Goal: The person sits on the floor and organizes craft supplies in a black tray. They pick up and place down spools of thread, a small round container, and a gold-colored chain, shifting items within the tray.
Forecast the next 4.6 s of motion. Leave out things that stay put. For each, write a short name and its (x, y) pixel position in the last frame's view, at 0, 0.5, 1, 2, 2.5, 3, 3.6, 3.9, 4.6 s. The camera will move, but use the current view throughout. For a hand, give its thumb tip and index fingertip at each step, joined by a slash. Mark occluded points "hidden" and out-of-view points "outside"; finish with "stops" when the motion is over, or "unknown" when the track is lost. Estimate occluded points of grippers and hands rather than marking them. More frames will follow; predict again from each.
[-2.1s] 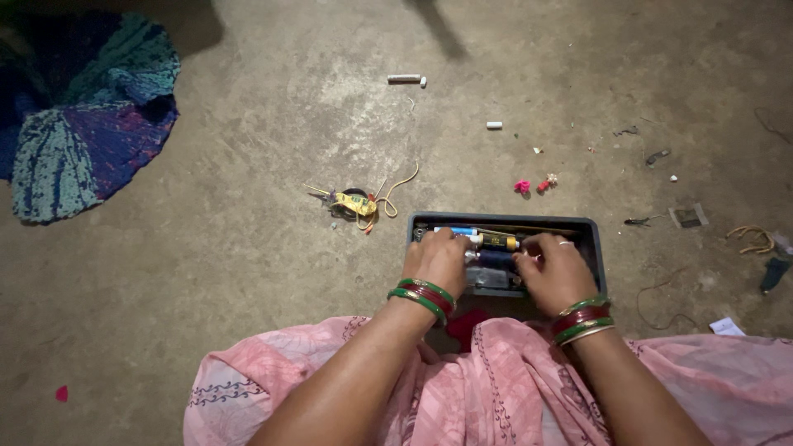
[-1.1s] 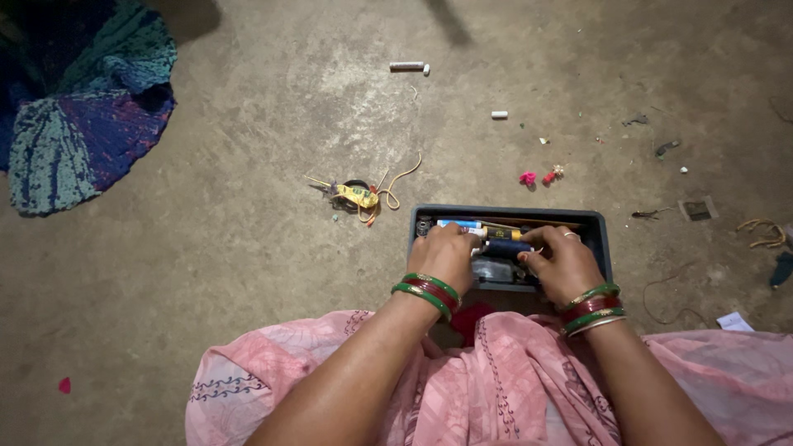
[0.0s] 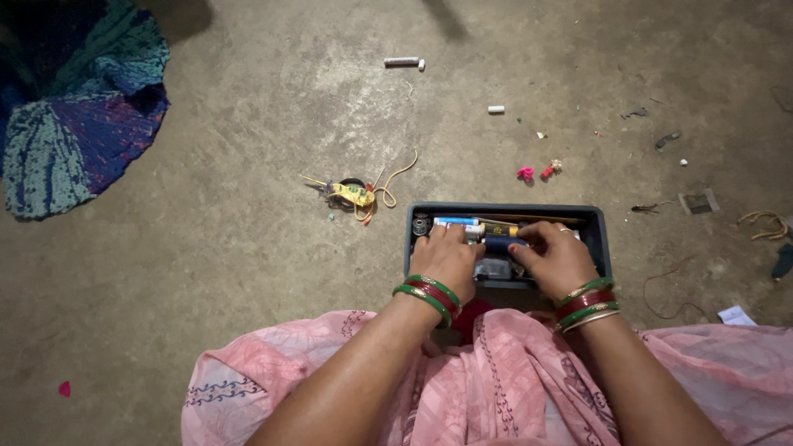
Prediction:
right hand: (514, 250)/(525, 235) (519, 246)/(527, 235) (525, 245)/(530, 233) (528, 248)/(534, 236) (528, 250)/(533, 239) (531, 250)/(536, 239) (536, 252)/(541, 243) stops

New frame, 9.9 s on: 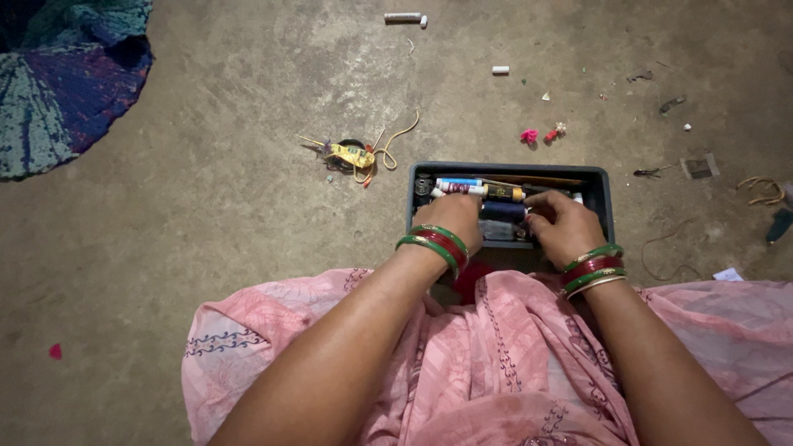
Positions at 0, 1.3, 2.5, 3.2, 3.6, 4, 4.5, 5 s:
left hand: (467, 227)/(474, 214) (459, 211)/(469, 200) (432, 200)/(428, 191) (429, 197)/(424, 192) (435, 198)/(424, 190) (435, 197)/(424, 190) (452, 200)/(444, 188) (423, 190)/(419, 180)
right hand: (530, 216)/(530, 201) (523, 217)/(523, 197) (500, 218)/(495, 196) (477, 242)/(467, 227) (458, 255)/(460, 221) (465, 248)/(464, 217) (492, 220)/(492, 207) (504, 205)/(506, 193)

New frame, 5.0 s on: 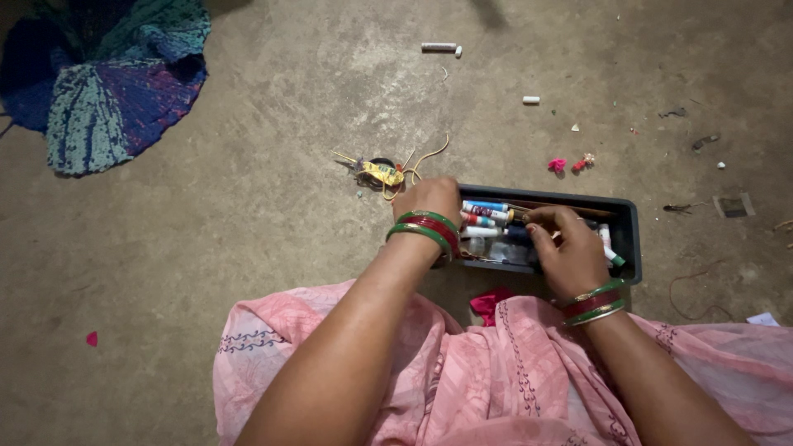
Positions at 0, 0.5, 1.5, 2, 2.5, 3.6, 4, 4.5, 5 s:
left hand: (453, 207)/(449, 198) (459, 210)/(462, 208) (458, 226)/(459, 221) (449, 230)/(448, 224) (454, 240)/(454, 231) (477, 254)/(479, 251) (477, 249)/(478, 248) (467, 240)/(466, 231) (468, 239)/(470, 231)
right hand: (531, 227)/(534, 216) (533, 229)/(535, 219) (540, 226)/(541, 216) (544, 223)/(545, 214) (547, 224)/(547, 214) (528, 254)/(540, 253) (527, 253)/(538, 252) (559, 241)/(560, 234) (541, 247)/(542, 235)

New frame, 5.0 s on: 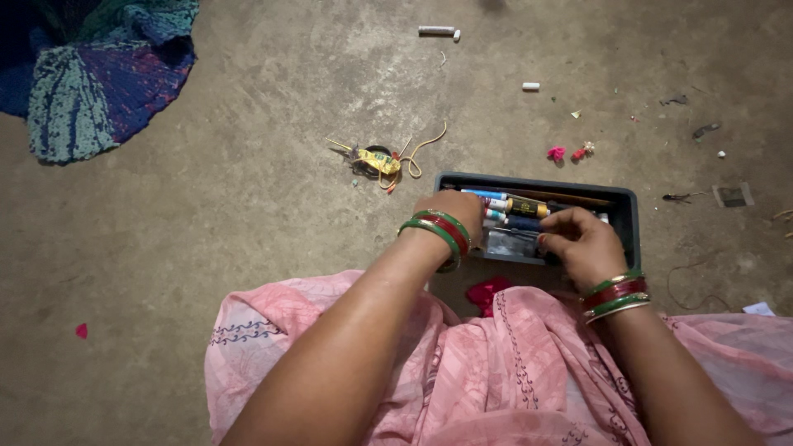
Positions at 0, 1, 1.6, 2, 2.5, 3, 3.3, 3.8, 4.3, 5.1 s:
round pink container: (563, 239) (561, 233) (572, 224) (577, 224) (574, 226) (576, 232) stops
left hand: (468, 230)/(470, 222) (470, 228)/(469, 227) (477, 232)/(474, 236) (481, 232)/(479, 237) (480, 229)/(478, 234) (479, 228)/(475, 230) (480, 231)/(474, 230) (466, 217)/(462, 214) (470, 233)/(468, 227) (475, 210)/(480, 209)
right hand: (542, 238)/(544, 225) (564, 237)/(562, 230) (559, 247)/(557, 242) (578, 254)/(557, 250) (586, 254)/(563, 248) (605, 261)/(588, 255) (608, 247)/(591, 240) (532, 245)/(529, 238) (527, 247)/(522, 240) (496, 286)/(486, 269)

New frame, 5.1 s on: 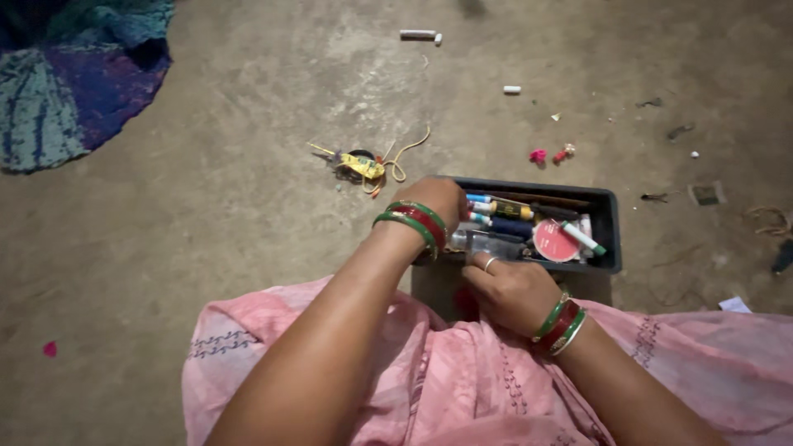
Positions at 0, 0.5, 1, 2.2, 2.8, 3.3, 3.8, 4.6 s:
black plastic tray: (520, 225) (514, 219) (513, 225) (509, 250) (508, 237) (500, 250) (503, 249) (494, 243)
gold chain: hidden hidden hidden (596, 166) (596, 166) (567, 195) (561, 191) (574, 153)
left hand: (456, 216)/(462, 215) (454, 237)/(470, 214) (434, 224)/(435, 220) (436, 232)/(426, 226) (429, 221)/(424, 219) (429, 220)/(423, 218) (430, 218)/(424, 216) (560, 185)/(550, 162)
right hand: (478, 292)/(468, 275) (524, 221)/(526, 212) (520, 248)/(537, 236) (507, 299)/(504, 277) (512, 277)/(512, 264) (575, 204)/(582, 198) (572, 216)/(577, 207) (565, 169)/(562, 166)

